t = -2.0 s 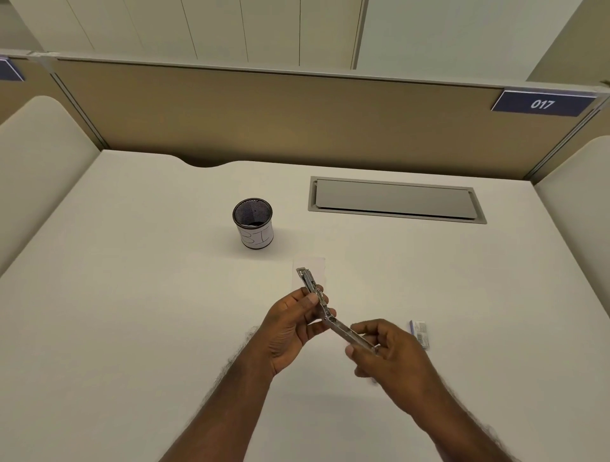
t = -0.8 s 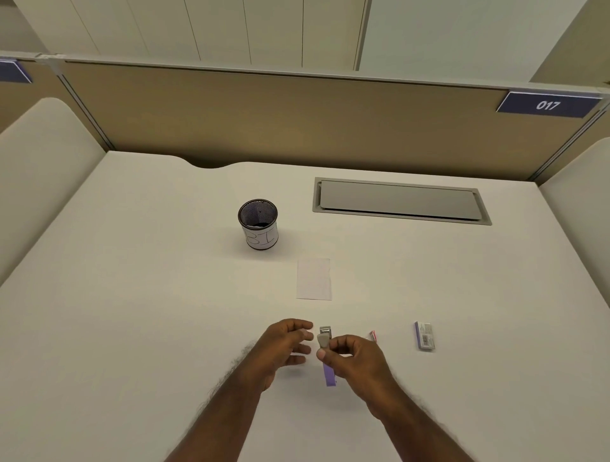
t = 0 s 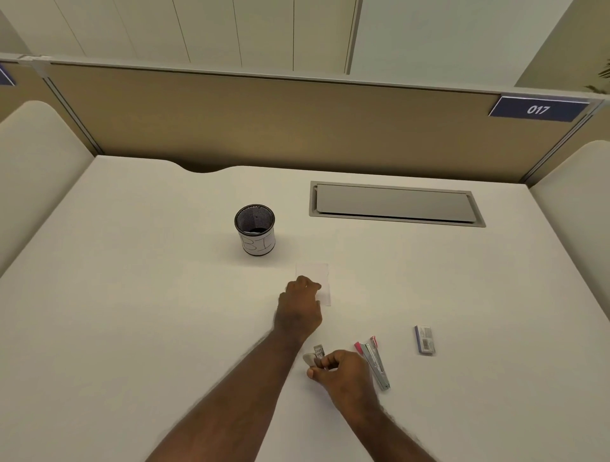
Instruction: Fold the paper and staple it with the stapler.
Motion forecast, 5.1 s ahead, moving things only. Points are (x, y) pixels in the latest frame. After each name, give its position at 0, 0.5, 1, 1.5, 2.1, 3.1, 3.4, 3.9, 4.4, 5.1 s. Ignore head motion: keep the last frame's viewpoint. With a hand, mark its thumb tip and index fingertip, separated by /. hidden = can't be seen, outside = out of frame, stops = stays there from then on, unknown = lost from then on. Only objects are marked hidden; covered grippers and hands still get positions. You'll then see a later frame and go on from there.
small white paper: (315, 283) (313, 283) (312, 282) (312, 281) (328, 275) (329, 278) (327, 278) (333, 281) (336, 292) (335, 283)
left hand: (316, 299)/(318, 283) (319, 304)/(314, 289) (309, 320)/(306, 314) (308, 300)/(308, 302) (313, 284)/(314, 277) (325, 277)/(329, 271) (323, 278)/(326, 271) (325, 281)/(332, 273) (336, 266)/(335, 271) (327, 277)/(334, 276)
right hand: (304, 367)/(317, 369) (309, 353)/(322, 351) (304, 345)/(322, 343) (316, 328)/(322, 327) (341, 280)/(344, 272) (343, 302)/(332, 276) (347, 283)/(345, 261) (345, 280)/(345, 281) (345, 287)/(347, 293) (351, 284)/(348, 286)

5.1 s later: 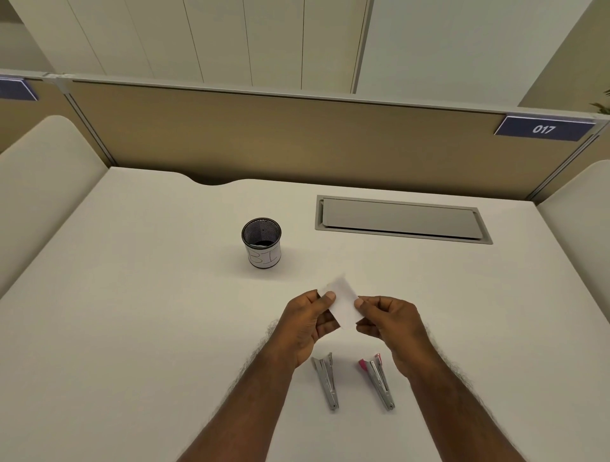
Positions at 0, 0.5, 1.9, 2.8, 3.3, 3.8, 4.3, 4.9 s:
silver metal stapler: (327, 381) (327, 381) (362, 296) (358, 302) (348, 323) (322, 385) (328, 396) (328, 396)
small white paper: (341, 301) (304, 295) (322, 291) (338, 300) (309, 288) (309, 269) (353, 203) (431, 64)
left hand: (332, 293)/(339, 292) (294, 296)/(298, 286) (311, 285)/(312, 274) (329, 294)/(332, 282) (298, 285)/(298, 279) (301, 277)/(294, 269) (335, 208)/(330, 200) (429, 90)/(418, 45)
right hand: (357, 301)/(353, 303) (307, 394)/(331, 365) (346, 299)/(345, 296) (342, 301)/(349, 310) (333, 318)/(339, 322) (309, 376)/(327, 372) (391, 198)/(368, 198) (441, 86)/(441, 63)

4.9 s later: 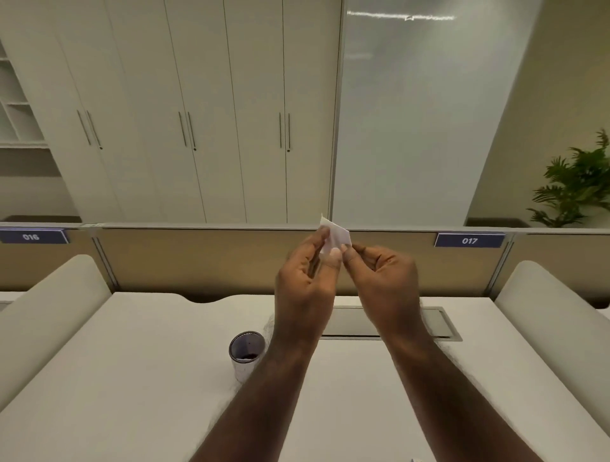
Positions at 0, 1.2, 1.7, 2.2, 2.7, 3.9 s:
small white paper: (335, 237) (346, 224) (347, 237) (330, 278) (294, 352) (265, 358)
left hand: (334, 251)/(327, 227) (331, 213)/(339, 211) (340, 229)/(342, 224) (314, 266)/(308, 259) (292, 342)/(294, 334) (250, 406)/(242, 376)
right hand: (342, 247)/(340, 236) (369, 219)/(350, 217) (363, 228)/(347, 221) (340, 278)/(332, 286) (297, 374)/(296, 350) (279, 353)/(279, 349)

